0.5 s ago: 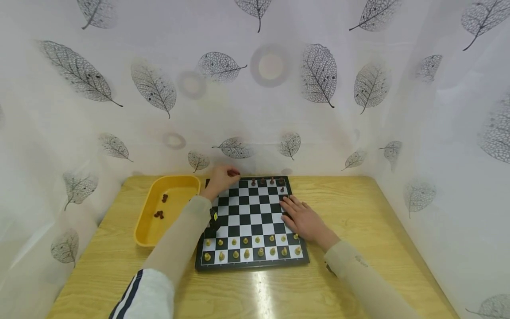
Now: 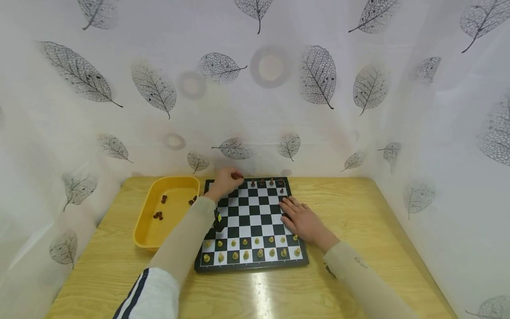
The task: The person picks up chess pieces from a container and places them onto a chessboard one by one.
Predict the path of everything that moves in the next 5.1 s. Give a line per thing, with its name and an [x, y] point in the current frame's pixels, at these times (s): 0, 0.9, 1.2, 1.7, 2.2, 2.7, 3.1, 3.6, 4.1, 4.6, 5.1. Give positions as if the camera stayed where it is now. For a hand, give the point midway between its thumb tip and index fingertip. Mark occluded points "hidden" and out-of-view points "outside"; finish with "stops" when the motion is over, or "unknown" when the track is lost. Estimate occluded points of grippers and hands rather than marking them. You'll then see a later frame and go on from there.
left hand: [243, 179] [244, 180] [244, 181] [244, 182] [244, 182] [243, 180] [231, 169] [204, 167] [197, 175] [191, 186] [189, 195]

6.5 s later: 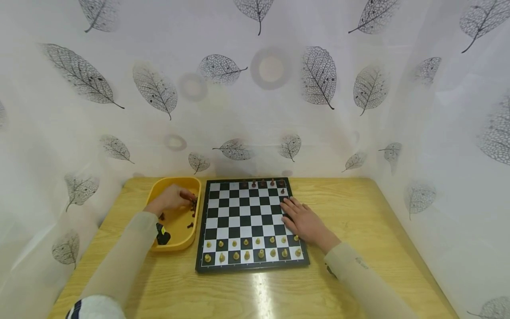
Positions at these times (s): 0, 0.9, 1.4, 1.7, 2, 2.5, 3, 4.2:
dark brown chess piece: [193, 201] [191, 199] [186, 189] [184, 185] [183, 180] [188, 174] [200, 172] [220, 173]
left hand: [192, 202] [190, 201] [188, 193] [185, 187] [185, 182] [189, 177] [202, 174] [222, 173]

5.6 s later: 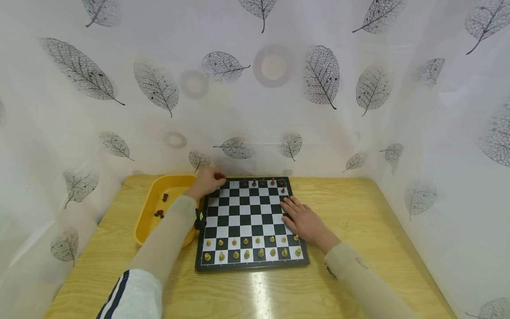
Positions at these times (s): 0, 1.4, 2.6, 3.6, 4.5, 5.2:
dark brown chess piece: [224, 178] [234, 181] stops
left hand: [225, 178] [236, 182] [236, 183] [234, 178] [215, 171] [191, 176]

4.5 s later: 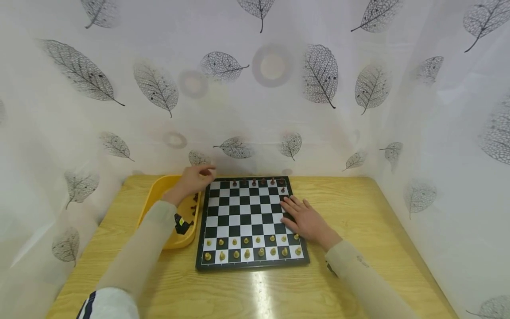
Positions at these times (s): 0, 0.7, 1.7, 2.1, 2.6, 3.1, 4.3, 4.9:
dark brown chess pawn: [194, 207] [194, 207] [194, 207] [193, 206] [193, 206] [193, 204] [191, 191] [189, 186]
left hand: [215, 171] [191, 176] [190, 203] [193, 206] [193, 209] [192, 206] [190, 193] [188, 189]

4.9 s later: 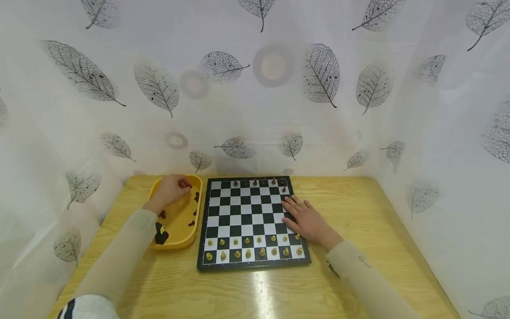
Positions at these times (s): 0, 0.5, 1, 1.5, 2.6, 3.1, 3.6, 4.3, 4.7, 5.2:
dark brown chess pawn: [190, 186] [190, 182] [192, 176] [204, 172] [243, 175] [259, 181] [268, 187] [274, 189] stops
left hand: [189, 189] [191, 183] [193, 178] [205, 173] [244, 177] [260, 183] [269, 188] [275, 189] stops

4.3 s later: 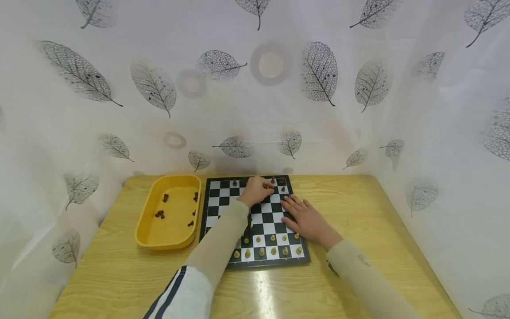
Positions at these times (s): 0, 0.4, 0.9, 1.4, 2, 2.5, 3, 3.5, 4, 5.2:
left hand: [274, 189] [274, 187] [275, 188] [276, 188] [273, 186] [248, 171] [210, 169] [194, 177] [190, 185] [194, 194]

